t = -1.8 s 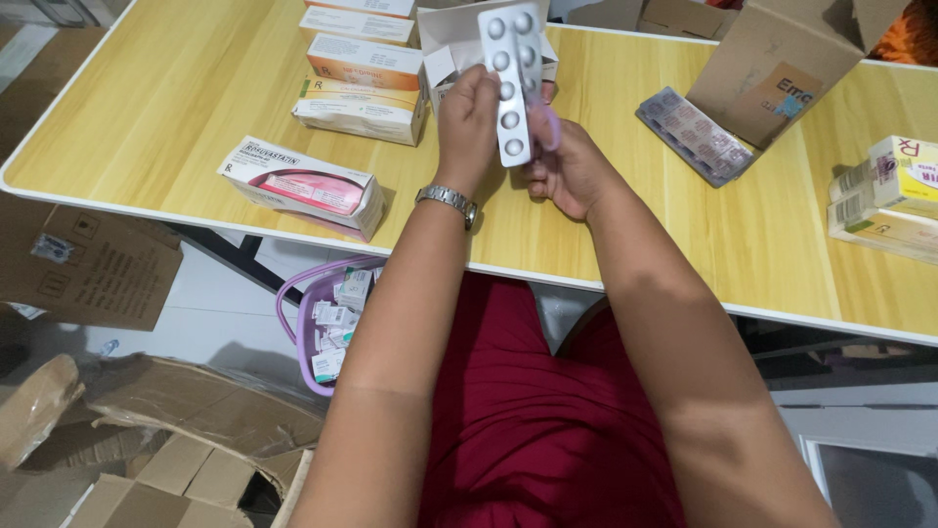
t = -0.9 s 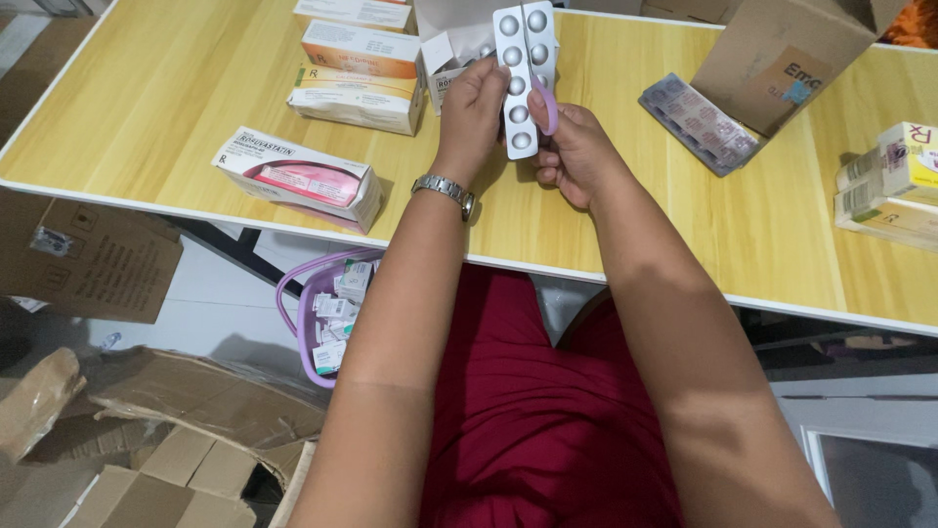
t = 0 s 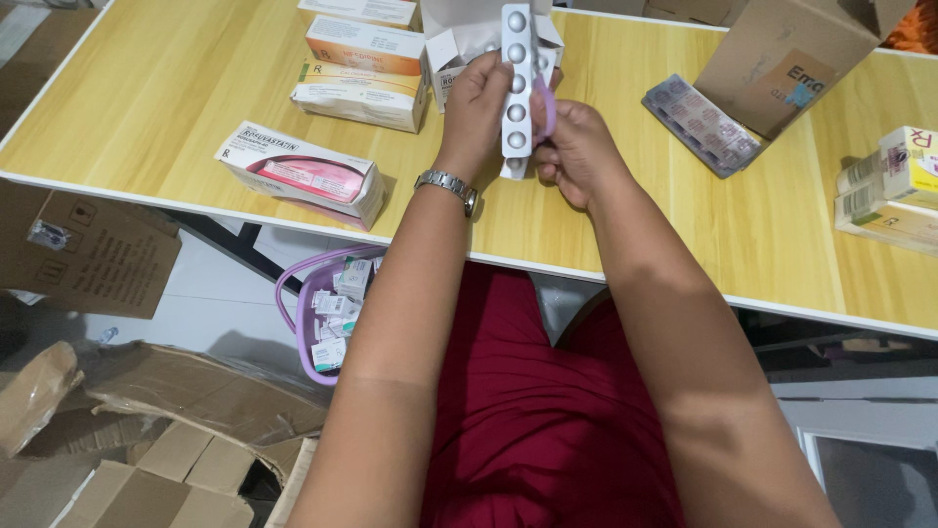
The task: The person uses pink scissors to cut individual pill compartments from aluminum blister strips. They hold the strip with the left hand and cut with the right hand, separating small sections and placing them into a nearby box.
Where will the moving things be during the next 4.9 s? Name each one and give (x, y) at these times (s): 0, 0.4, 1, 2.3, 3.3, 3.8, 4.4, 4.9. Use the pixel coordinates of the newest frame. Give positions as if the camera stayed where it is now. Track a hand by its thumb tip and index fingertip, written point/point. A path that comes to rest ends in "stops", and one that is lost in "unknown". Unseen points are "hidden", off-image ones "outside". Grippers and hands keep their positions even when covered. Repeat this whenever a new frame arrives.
pink-handled scissors: (542, 100) (602, 63) (525, 69) (495, 80) (488, 91) (498, 80) stops
silver pill blister strip: (516, 82) (527, 130) (434, 12) (435, 44) (426, 35) (455, 43) (455, 40) (442, 43)
left hand: (504, 68)/(525, 75) (526, 99)/(535, 113) (455, 7)/outside (458, 38)/(446, 23) (432, 31)/(419, 16) (464, 38)/(453, 23) (460, 36)/(448, 19) (433, 39)/(418, 28)
right hand: (537, 94)/(534, 124) (559, 93)/(594, 59) (503, 79)/(505, 86) (494, 93)/(498, 126) (494, 103)/(497, 141) (498, 88)/(502, 129) stops

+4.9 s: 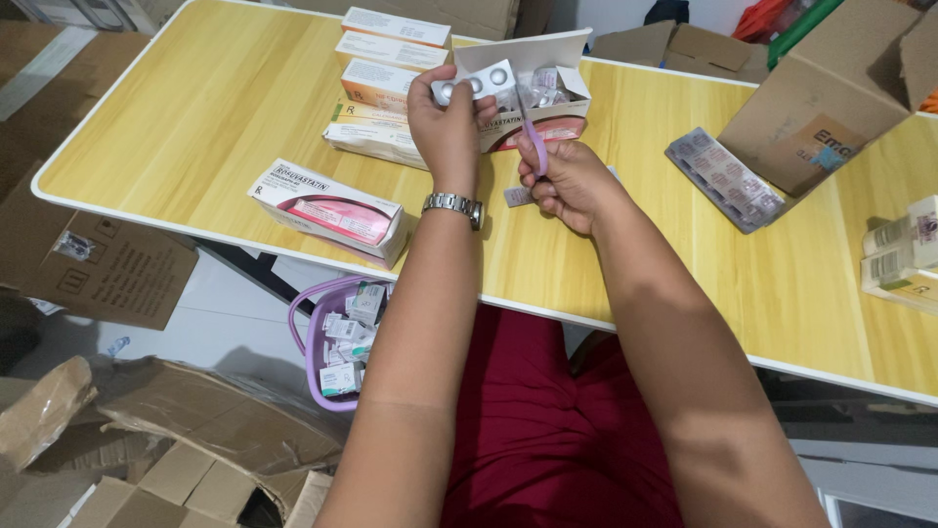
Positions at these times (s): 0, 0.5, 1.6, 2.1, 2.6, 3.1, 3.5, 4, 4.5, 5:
pink-handled scissors: (528, 125) (521, 126) (521, 126) (512, 132) (521, 126) (519, 126) (548, 105) (625, 79) (606, 126) (556, 140)
silver pill blister strip: (472, 85) (488, 84) (492, 82) (473, 64) (504, 78) (500, 79) hidden hidden hidden hidden
narrow silver blister half-strip: (561, 186) (561, 186) (561, 186) (561, 186) (561, 186) (561, 186) (561, 186) (589, 186) (534, 88) (494, 81)
left hand: (463, 81)/(449, 70) (480, 83)/(467, 72) (476, 75)/(471, 68) (465, 69)/(454, 59) (492, 80)/(484, 65) (492, 78)/(477, 60) (482, 86)/(486, 73) (567, 196)/(562, 179) (513, 87)/(513, 82) (479, 77)/(477, 67)
right hand: (527, 136)/(530, 169) (523, 135)/(522, 174) (514, 141)/(525, 169) (513, 146)/(516, 182) (521, 135)/(524, 170) (515, 139)/(525, 171) (544, 122)/(545, 153) (623, 97)/(606, 127) (630, 139)/(599, 170) (567, 161)/(567, 191)

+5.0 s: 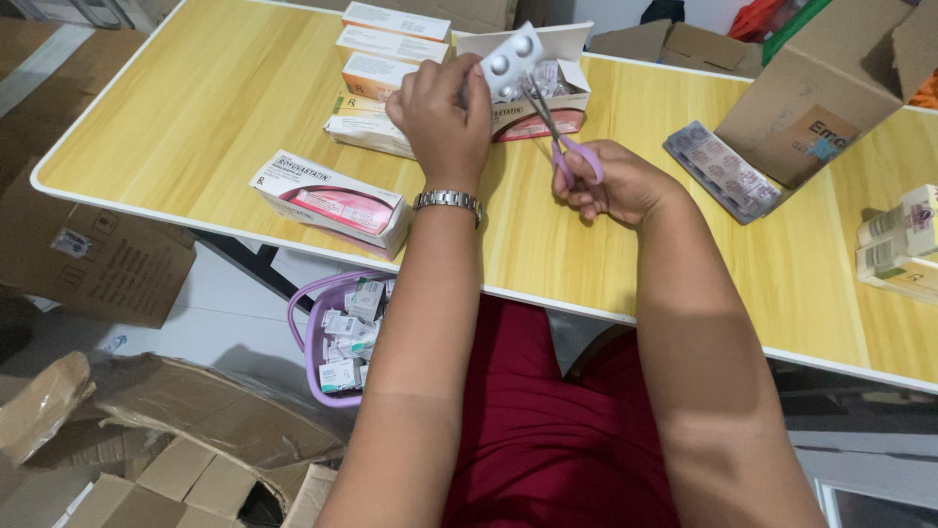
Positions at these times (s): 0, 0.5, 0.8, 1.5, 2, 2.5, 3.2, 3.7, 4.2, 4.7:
pink-handled scissors: (557, 135) (543, 125) (542, 120) (550, 111) (558, 109) (555, 111) (539, 134) (538, 126) (535, 124) (538, 115)
narrow silver blister half-strip: (500, 66) (509, 89) (506, 86) (414, 43) (446, 66) (502, 54) (516, 69) (525, 84) (514, 82) (504, 76)
left hand: (480, 72)/(478, 61) (492, 86)/(490, 84) (490, 82)/(488, 79) (459, 69)/(405, 46) (448, 106)/(431, 71) (491, 90)/(478, 63) (492, 101)/(495, 45) (505, 112)/(508, 41) (484, 112)/(484, 36) (477, 96)/(451, 54)
right hand: (568, 156)/(568, 185) (548, 136)/(550, 171) (544, 132)/(552, 167) (546, 130)/(553, 160) (551, 127)/(555, 159) (549, 131)/(553, 160) (543, 155)/(540, 174) (540, 139)/(538, 169) (530, 143)/(538, 171) (531, 131)/(538, 159)

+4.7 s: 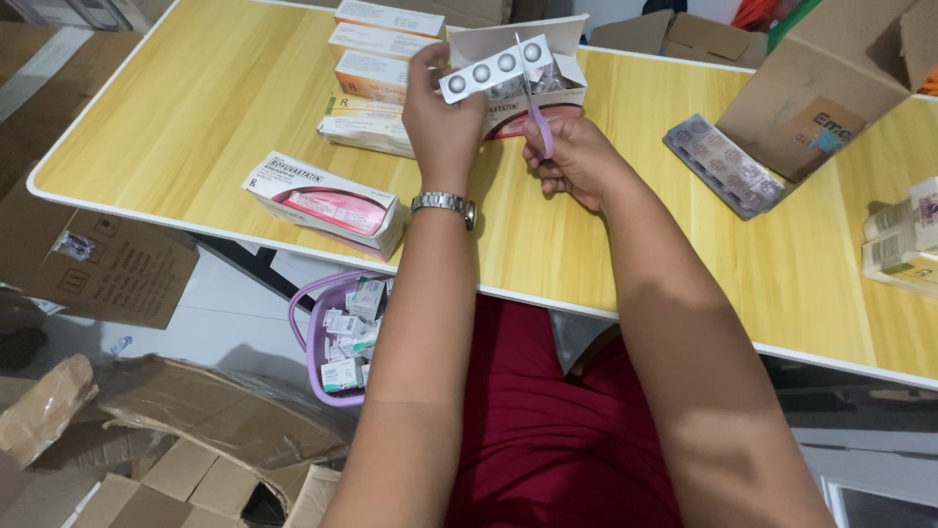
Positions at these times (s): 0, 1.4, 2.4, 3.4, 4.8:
pink-handled scissors: (533, 109) (527, 106) (525, 108) (522, 113) (625, 84)
left hand: (471, 90)/(444, 48) (473, 73)/(445, 52) (473, 73)/(457, 55) (489, 75)/(482, 53) (498, 111)/(496, 88)
right hand: (527, 125)/(534, 154) (528, 114)/(529, 153) (520, 127)/(531, 157) (518, 126)/(529, 158) (580, 105)/(610, 94)

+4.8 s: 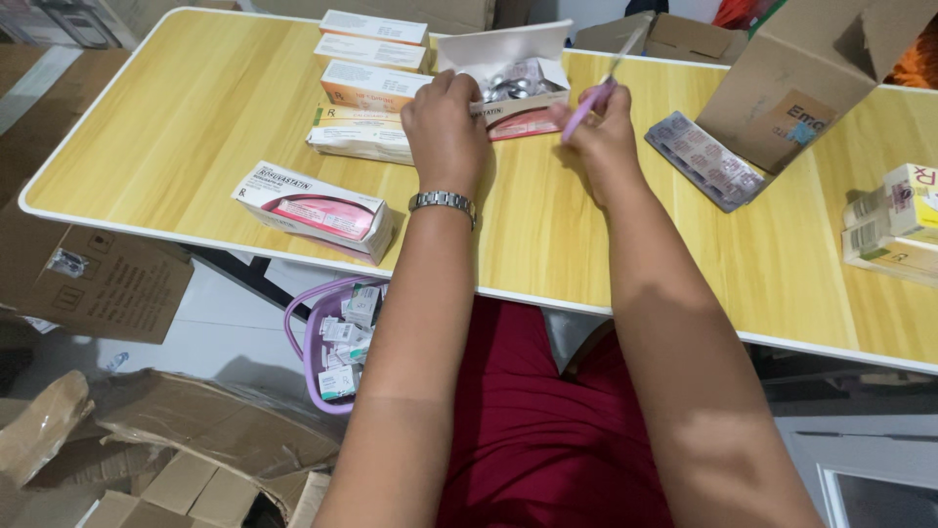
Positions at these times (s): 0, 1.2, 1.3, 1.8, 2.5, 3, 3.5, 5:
pink-handled scissors: (604, 85) (636, 45) (638, 74) (679, 116) (676, 133) (735, 83) (740, 146) (666, 32)
open white and pink Rosuvastatin box with raised lid: (507, 92) (554, 94) (554, 113) (573, 120) (570, 122) (615, 111) stops
silver ten-pill blister pack: (708, 160) (708, 160) (708, 160) (708, 160) (708, 160) (708, 160) (708, 160) (621, 60)
left hand: (480, 115)/(477, 93) (515, 121)/(494, 75) (518, 123)/(495, 74) (516, 118)/(496, 77) (521, 124)/(520, 113) (477, 67)/(435, 15) (558, 60)/(542, 9) (574, 113)/(578, 93)
right hand: (561, 107)/(591, 95) (608, 88)/(650, 69) (605, 87)/(650, 69) (670, 148)/(714, 121) (676, 163)/(703, 138) (721, 110)/(762, 93) (729, 162)/(765, 148) (597, 69)/(630, 43)

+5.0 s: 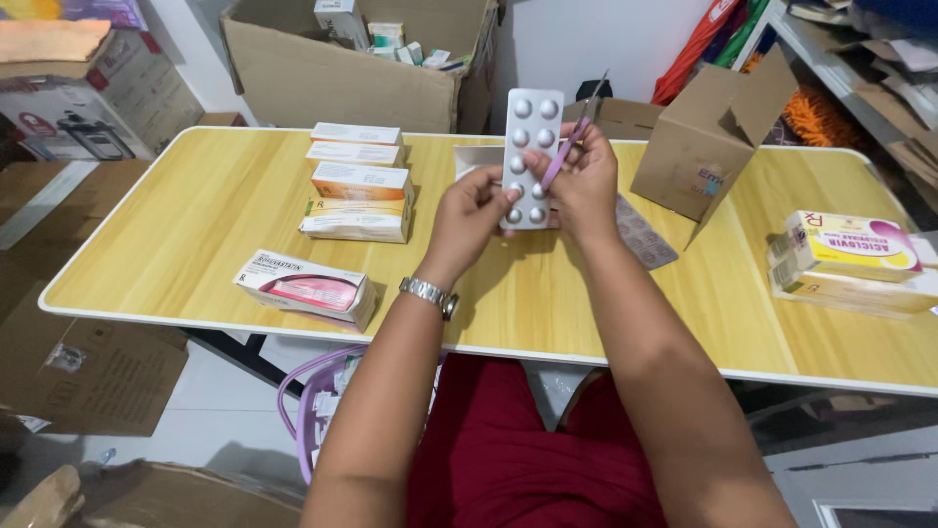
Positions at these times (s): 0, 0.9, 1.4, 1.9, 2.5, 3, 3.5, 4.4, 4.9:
pink-handled scissors: (579, 129) (519, 238) (522, 237) (521, 236) (522, 238) (523, 240) (532, 230) stops
silver ten-pill blister pack: (532, 158) (472, 148) (469, 154) (472, 156) (476, 159) (474, 160) (505, 173) stops
left hand: (515, 194)/(518, 177) (489, 190)/(488, 163) (493, 192)/(494, 163) (493, 193)/(495, 164) (495, 194)/(495, 162) (494, 194)/(496, 164) (513, 210)/(518, 180) (516, 212)/(527, 185) (516, 211)/(524, 185)
right hand: (529, 159)/(553, 138) (511, 256)/(516, 277) (513, 252)/(518, 276) (514, 251)/(520, 276) (513, 253)/(521, 278) (512, 254)/(522, 279) (527, 238)/(513, 252) (524, 239)/(527, 272) (524, 241)/(530, 273)

